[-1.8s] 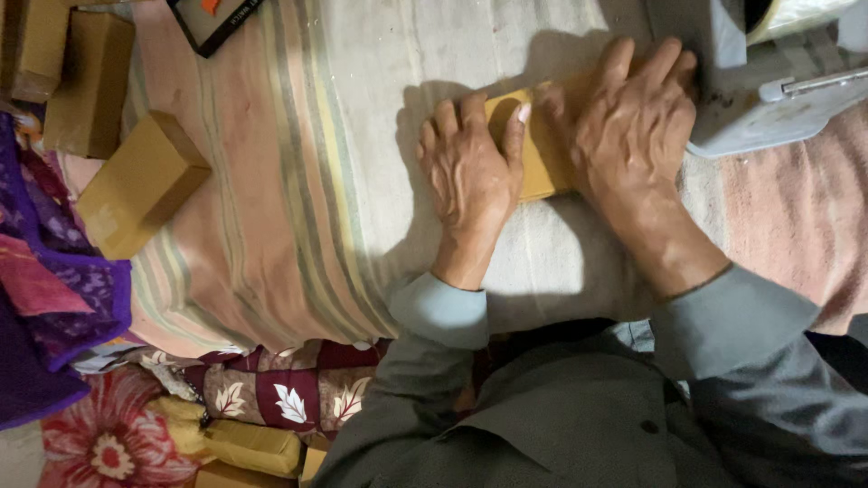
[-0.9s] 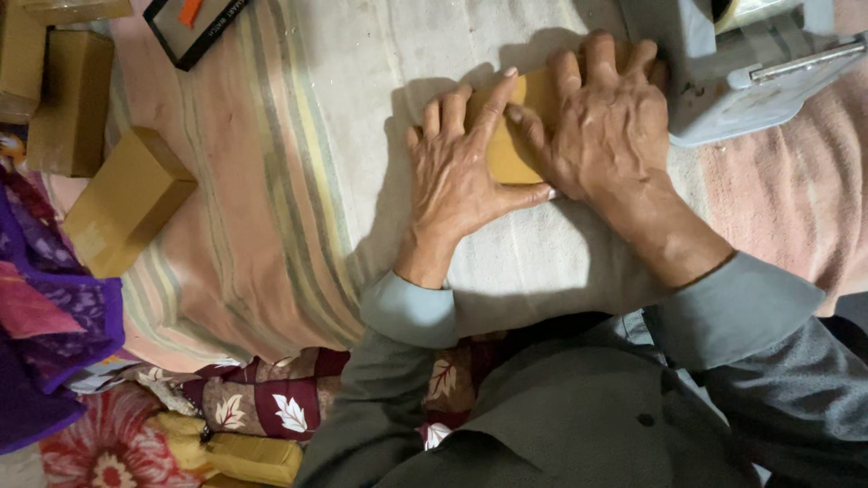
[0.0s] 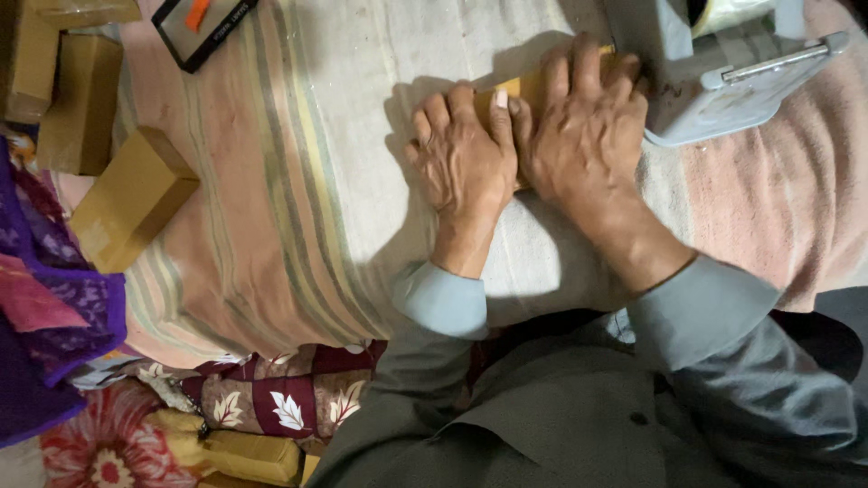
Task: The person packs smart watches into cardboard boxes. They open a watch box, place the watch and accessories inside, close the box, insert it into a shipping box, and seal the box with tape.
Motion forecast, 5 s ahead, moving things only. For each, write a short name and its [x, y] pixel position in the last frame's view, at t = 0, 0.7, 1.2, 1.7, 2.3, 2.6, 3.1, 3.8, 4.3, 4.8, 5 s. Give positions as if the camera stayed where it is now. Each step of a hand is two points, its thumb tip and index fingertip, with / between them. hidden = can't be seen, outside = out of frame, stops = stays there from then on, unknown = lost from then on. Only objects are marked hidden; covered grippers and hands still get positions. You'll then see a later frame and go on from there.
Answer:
taped brown cardboard box: [540, 122] [552, 123] [516, 139] [504, 206] [481, 223] [419, 151] [323, 125] [69, 217] stops
left hand: [502, 99]/[470, 91] [495, 102]/[469, 82] [480, 129]/[416, 105] [418, 133]/[422, 109] [405, 152]/[403, 104] [468, 161]/[453, 130] [437, 157]/[431, 133] outside unknown
right hand: [524, 99]/[566, 56] [527, 95]/[570, 55] [551, 91]/[596, 18] [572, 133]/[594, 83] [591, 153]/[595, 123] [549, 132]/[557, 100] [559, 145]/[577, 75] [567, 158]/[558, 149] [588, 167]/[576, 157] [581, 167]/[568, 157] [571, 168]/[562, 161]

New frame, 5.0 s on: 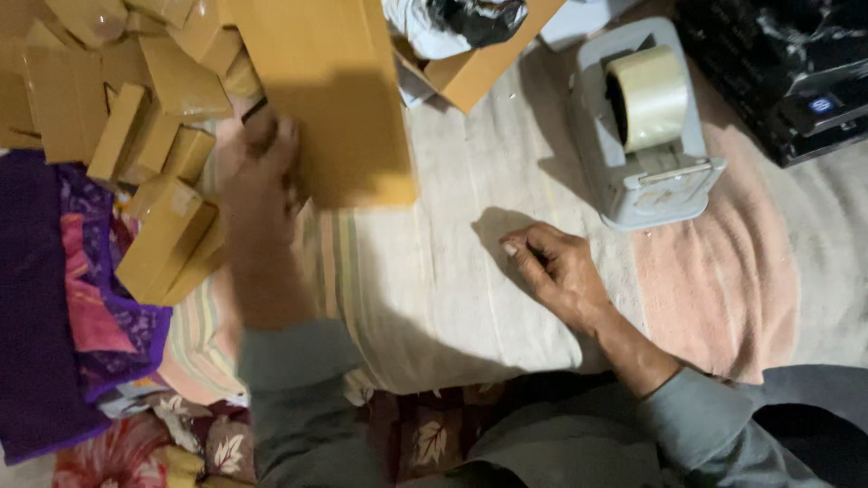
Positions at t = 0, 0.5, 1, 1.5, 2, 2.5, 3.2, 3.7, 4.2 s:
open-ended brown cardboard box: [330, 92] [352, 212] [354, 187] [339, 169] [310, 193] stops
black ULTRA watch box lid: hidden hidden hidden hidden [415, 187] [448, 184] [480, 176] [484, 170] [407, 196]
white watch box tray: hidden hidden hidden hidden [454, 189] [475, 190] [527, 189] [532, 172] [512, 185]
left hand: [296, 120]/[301, 109] [382, 191]/[370, 161] [411, 228]/[398, 181] [378, 237]/[385, 191] [450, 204]/[458, 185] [463, 189]/[464, 206] [498, 184]/[495, 170] [503, 195]/[478, 148] [447, 221]/[401, 180]
right hand: [515, 250]/[511, 246] [515, 255]/[509, 248] [837, 51]/[857, 56] [811, 54]/[824, 64] [502, 234]/[486, 297] [478, 224]/[502, 203] [571, 209]/[561, 210] [559, 219]/[566, 193] [514, 248]/[538, 182]

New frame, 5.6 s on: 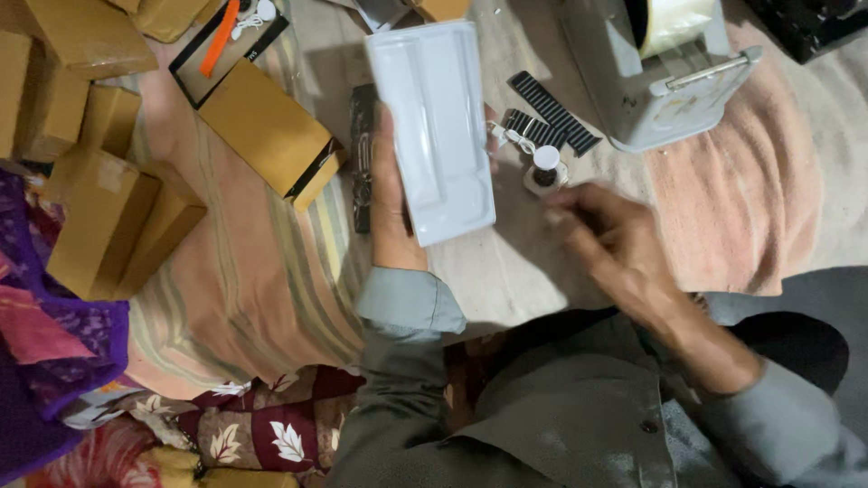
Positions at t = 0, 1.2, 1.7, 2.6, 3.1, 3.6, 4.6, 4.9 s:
white watch box tray: [431, 133] [475, 154] [467, 159] [466, 159] [466, 159] [468, 157] [472, 156] [477, 156]
silver smart watch body: [544, 178] [545, 187] [570, 158] [529, 127] [567, 127] [564, 142] [570, 131] [578, 127]
left hand: [388, 116]/[465, 95] [438, 146]/[440, 130] [447, 148]/[445, 126] [444, 150]/[444, 134] [442, 151]/[442, 127] [444, 150]/[446, 128] stops
right hand: [556, 217]/[549, 202] [536, 193]/[568, 166] [574, 174]/[588, 162] [635, 73]/[530, 96] [613, 87]/[542, 103] [610, 89]/[519, 131] [591, 118]/[570, 112] [580, 151]/[593, 78]

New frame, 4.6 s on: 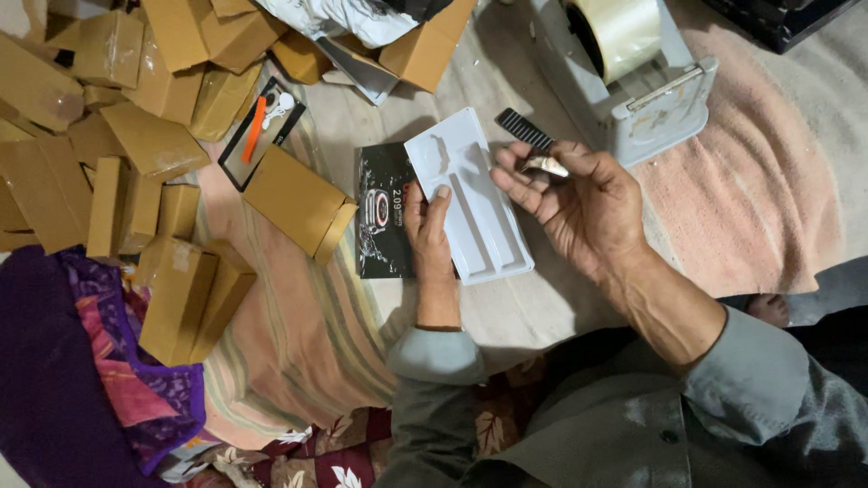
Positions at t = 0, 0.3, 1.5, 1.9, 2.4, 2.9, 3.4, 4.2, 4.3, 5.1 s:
white watch box tray: [469, 197] [474, 196] [478, 201] [523, 226] [531, 252] [524, 246] [416, 229] [452, 233] [480, 232] [533, 213]
silver smart watch body: [547, 167] [550, 165] [531, 153] [529, 159] [493, 197] [488, 199] [364, 203] [410, 193] [444, 184] [491, 165]
white charging cable: [515, 199] [515, 199] [515, 199] [515, 199] [515, 199] [515, 199] [515, 199] [535, 213] [543, 235] [524, 250]
left hand: [444, 190]/[443, 168] [446, 191]/[446, 171] [453, 193]/[454, 176] [487, 216]/[473, 193] [504, 240]/[485, 205] [503, 241]/[486, 207] [389, 232]/[376, 215] [422, 227]/[417, 210] [449, 218]/[447, 204] [475, 194]/[489, 183]
right hand: [567, 151]/[546, 149] [558, 184]/[558, 118] [548, 150]/[549, 91] [550, 150]/[527, 112] [514, 198]/[485, 175] [526, 241]/[496, 214] [562, 225]/[564, 214] [562, 205]/[556, 179] [561, 216]/[544, 190] [530, 220]/[483, 170]

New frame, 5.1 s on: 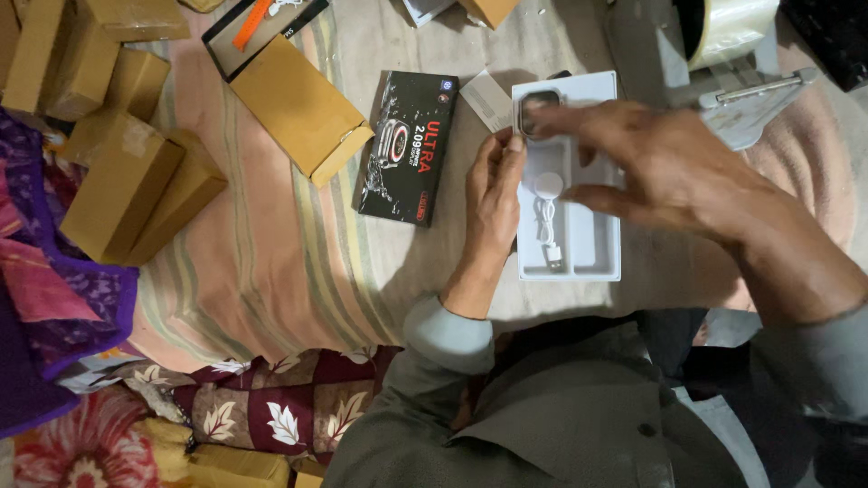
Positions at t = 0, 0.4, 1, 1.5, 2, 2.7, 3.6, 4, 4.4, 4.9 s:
white watch box tray: [568, 176] [448, 138] [462, 161] [511, 161] [535, 151] [489, 171] [536, 133] [542, 141] stops
silver smart watch body: [538, 114] [403, 90] [418, 109] [471, 108] [493, 104] [449, 127] [505, 79] [515, 88] stops
white charging cable: [548, 213] [452, 172] [459, 194] [504, 196] [540, 188] [489, 208] [528, 176] [531, 182] stops
long black ribbed watch strap: [590, 99] [590, 99] [551, 85] [611, 62] [560, 159] [507, 177] [561, 153] [557, 163] [554, 184] [554, 194]
black watch strap with buckle: [561, 126] [561, 126] [561, 126] [561, 126] [550, 127] [541, 127] [648, 166] [575, 149] [569, 151] [560, 154]
left hand: [516, 142]/[527, 135] [395, 121]/[408, 115] [405, 137]/[418, 132] [456, 138]/[468, 137] [485, 137]/[489, 123] [437, 157]/[443, 146] [487, 116]/[492, 96] [496, 123]/[503, 103] stops
right hand: [579, 181]/[549, 114] [618, 159]/[618, 142] [568, 88]/[571, 81] [670, 50]/outside [579, 199]/[604, 185] [547, 147]/[569, 128] [673, 164]/[676, 152] [596, 136]/[609, 124] [594, 128]/[597, 126] [577, 139]/[589, 120]

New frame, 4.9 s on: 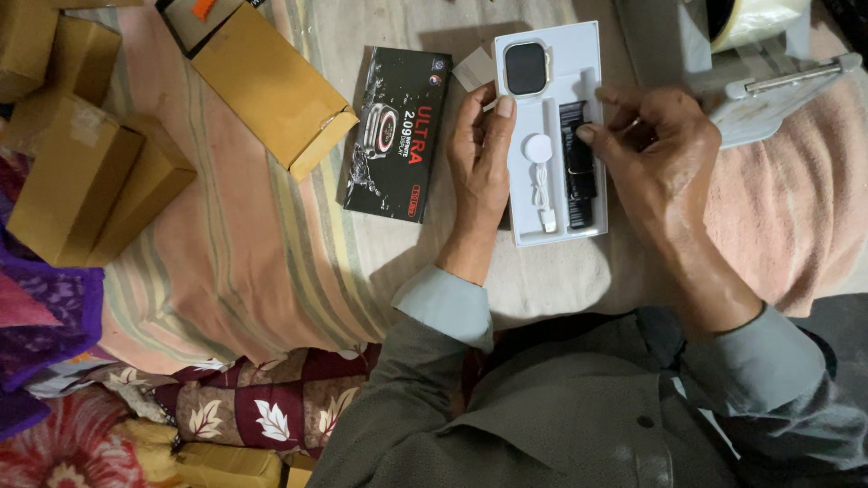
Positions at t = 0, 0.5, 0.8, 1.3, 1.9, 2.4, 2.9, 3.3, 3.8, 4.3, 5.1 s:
white watch box tray: [552, 133] [547, 125] [548, 129] [554, 129] [559, 119] [607, 106] [613, 108] [609, 107] [613, 100] [611, 102] [584, 123]
silver smart watch body: [526, 68] [515, 63] [515, 69] [523, 66] [525, 57] [588, 34] [595, 39] [591, 36] [588, 41] [595, 26] [576, 42]
white charging cable: [540, 176] [536, 170] [537, 176] [541, 174] [544, 161] [576, 144] [583, 148] [578, 145] hidden hidden hidden
black watch strap with buckle: [576, 149] [575, 145] [574, 149] [580, 152] [584, 145] [637, 141] [647, 148] [643, 145] [644, 141] [644, 137] [631, 129]
white paper leaflet: [473, 70] [473, 70] [473, 70] [473, 70] [473, 70] [504, 85] [467, 89] [468, 99] [609, 167] [613, 145] [599, 157]
left hand: [505, 106]/[512, 86] [495, 102]/[502, 82] [494, 106]/[502, 85] [501, 104]/[509, 84] [506, 90]/[515, 77] [540, 99]/[467, 80] [470, 70]/[476, 62] [455, 77]/[475, 47] [620, 162]/[607, 175] [543, 133]/[521, 86] [569, 141]/[561, 113]
right hand: [592, 126]/[607, 104] [599, 202]/[608, 181] [592, 195]/[595, 178] [611, 161]/[640, 122] [611, 144]/[626, 121] [659, 131]/[656, 109] [668, 132]/[662, 107] [665, 129]/[662, 107] [665, 132]/[662, 108] [671, 129]/[660, 107] [599, 144]/[609, 129]

